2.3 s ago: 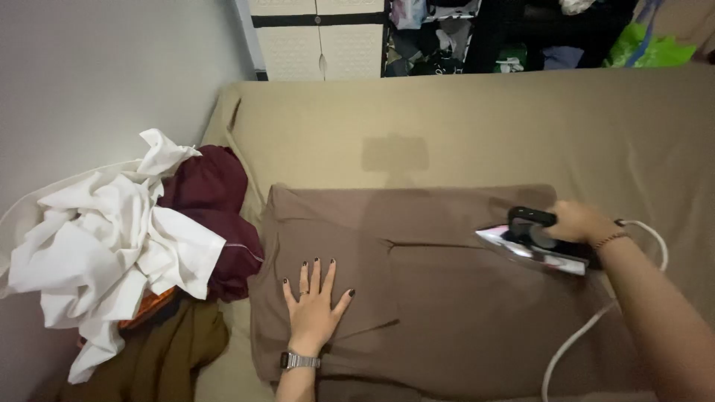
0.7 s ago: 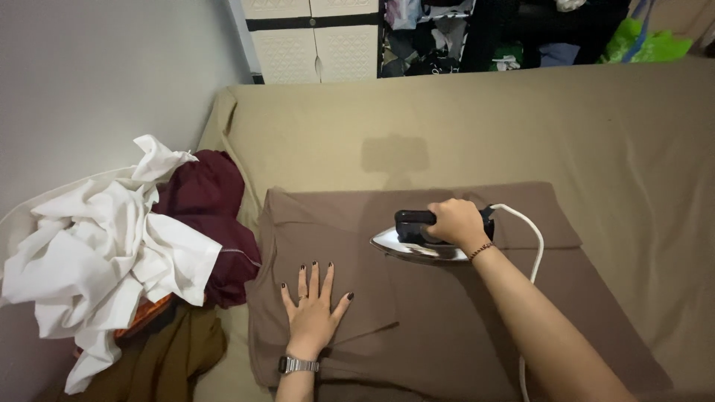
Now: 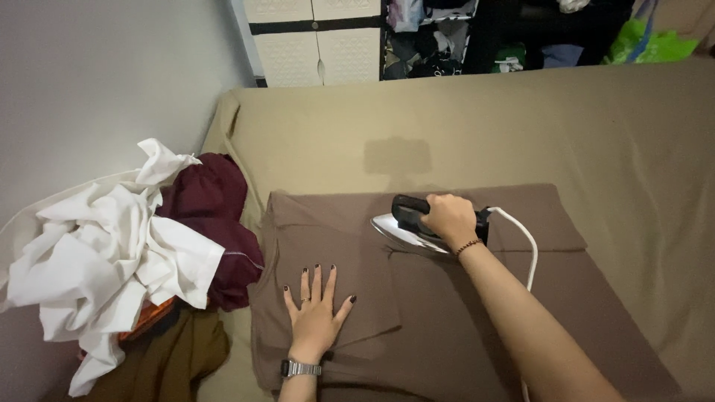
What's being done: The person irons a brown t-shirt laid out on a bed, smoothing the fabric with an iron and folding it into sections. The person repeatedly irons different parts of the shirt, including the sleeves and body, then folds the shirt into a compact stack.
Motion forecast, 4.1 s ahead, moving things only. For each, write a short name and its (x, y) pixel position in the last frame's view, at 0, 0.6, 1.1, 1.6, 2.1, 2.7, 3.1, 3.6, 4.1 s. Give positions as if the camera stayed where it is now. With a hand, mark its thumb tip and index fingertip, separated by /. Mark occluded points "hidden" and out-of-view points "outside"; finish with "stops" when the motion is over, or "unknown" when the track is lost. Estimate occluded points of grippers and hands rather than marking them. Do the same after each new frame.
black and silver iron: (427, 229) (432, 217) (512, 218) (583, 233) (690, 267) outside outside stops
left hand: (353, 300)/(333, 268) (351, 298)/(333, 267) (351, 300)/(333, 269) (349, 302)/(331, 272) (350, 301)/(332, 272) (350, 302)/(332, 273) (284, 309)/(291, 277) (276, 294)/(293, 282) (296, 236)/(292, 242)
right hand: (424, 216)/(437, 216) (435, 197)/(439, 197) (519, 196)/(523, 204) (587, 214)/(594, 230) outside/(709, 271) outside (698, 317)/(696, 315) (388, 285)/(373, 267) (375, 233)/(382, 234)

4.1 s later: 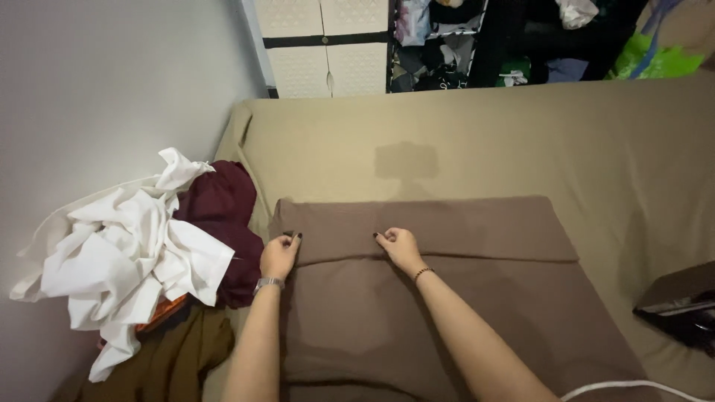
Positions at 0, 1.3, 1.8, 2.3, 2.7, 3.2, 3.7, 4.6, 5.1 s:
black and silver iron: (684, 310) (684, 310) (582, 257) (333, 226) (337, 229) (333, 227) (334, 225) stops
left hand: (301, 238)/(297, 244) (318, 277)/(304, 253) (310, 288)/(293, 264) (310, 285)/(300, 263) (310, 286)/(298, 264) (309, 284)/(289, 263) (309, 285)/(301, 258) (320, 284)/(311, 259) (319, 285)/(310, 260)
right hand: (376, 237)/(383, 237) outside (596, 249)/(616, 264) (331, 221)/(348, 215) (332, 227)/(352, 221) (334, 225)/(350, 219) (334, 219)/(350, 218) (337, 216)/(354, 213) (336, 212)/(354, 214)

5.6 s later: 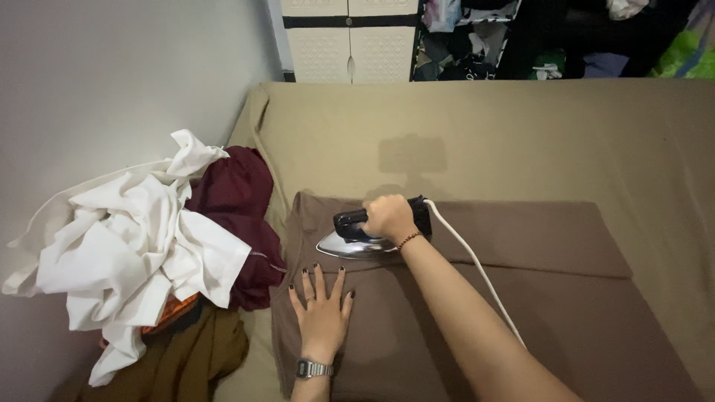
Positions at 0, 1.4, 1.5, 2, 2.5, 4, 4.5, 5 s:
black and silver iron: (371, 234) (443, 228) (467, 234) (475, 227) (533, 229) (477, 258) (584, 267) (470, 253)
right hand: (360, 224)/(373, 215) (441, 202)/(444, 208) (463, 208)/(469, 212) (469, 206)/(482, 210) (540, 203)/(545, 210) (472, 241)/(479, 239) (572, 248)/(582, 250) (457, 240)/(461, 236)

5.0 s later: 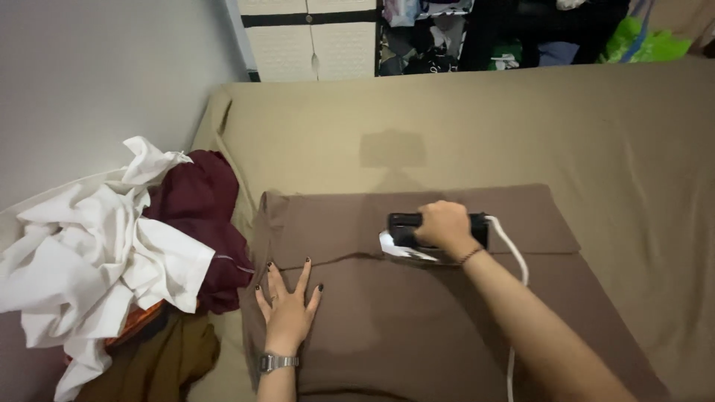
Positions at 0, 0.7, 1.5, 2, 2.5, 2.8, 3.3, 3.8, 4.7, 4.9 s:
black and silver iron: (431, 238) (465, 212) (634, 255) (713, 293) outside stops
brown t-shirt: (422, 293) (422, 293) (422, 293) (422, 293) (422, 293) (422, 293) (426, 292) (419, 267) (408, 234) (404, 229)
left hand: (319, 290)/(308, 261) (319, 290)/(308, 262) (315, 289)/(304, 262) (313, 290)/(299, 266) (313, 291)/(298, 267) (306, 297)/(285, 277) (257, 347)/(247, 373) (240, 240)/(223, 235) (259, 247)/(242, 243) (268, 242)/(244, 247)
right hand: (421, 226)/(425, 223) (463, 193)/(474, 194) (657, 235)/(672, 258) outside unknown

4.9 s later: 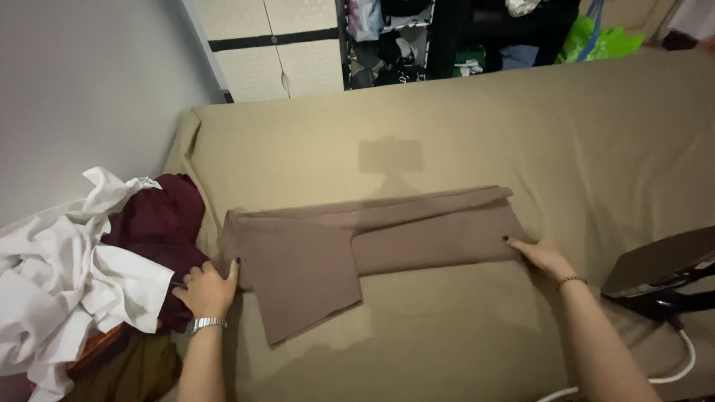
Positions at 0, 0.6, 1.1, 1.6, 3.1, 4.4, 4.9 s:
brown t-shirt: (368, 242) (380, 270) (380, 275) (394, 264) (375, 268) stops
left hand: (234, 264)/(210, 271) (227, 303)/(202, 303) (261, 322)/(256, 329) (249, 195)/(237, 200) (225, 293)/(211, 279) (299, 295)/(292, 273) (292, 314)/(279, 290)
right hand: (501, 241)/(523, 237) (540, 270)/(542, 265) (528, 273)/(537, 276) (533, 272)/(542, 278) (457, 262)/(469, 234) (589, 327)/(581, 308) outside

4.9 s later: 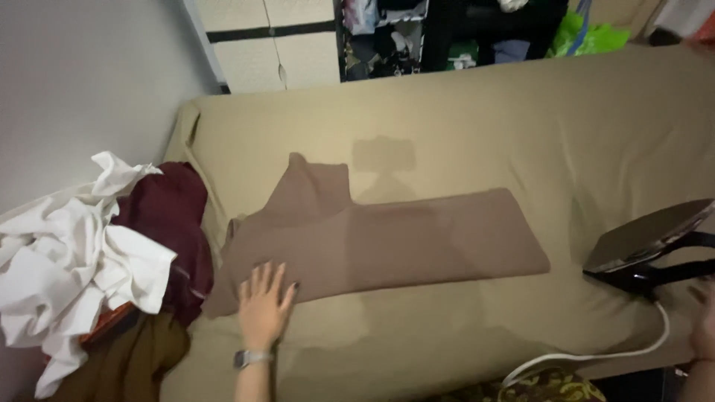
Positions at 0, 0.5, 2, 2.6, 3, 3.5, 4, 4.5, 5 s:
black and silver iron: (651, 248) (548, 252) (409, 279) (341, 291) (322, 292) (456, 269) (428, 272) (349, 283) (342, 281)
left hand: (295, 287)/(282, 266) (249, 292)/(228, 270) (207, 288)/(187, 281) (206, 285)/(187, 280) (244, 278)/(244, 260) (269, 282)/(261, 260) (268, 279)/(255, 257) (263, 279)/(253, 260) (261, 279)/(249, 261)
right hand: (690, 300)/(702, 278) (546, 238)/(548, 227) (417, 266)/(427, 265) (341, 286)/(353, 275) (322, 286)/(337, 281) (451, 258)/(469, 253) (432, 264)/(444, 259) (352, 274)/(364, 270) (348, 272)/(358, 266)

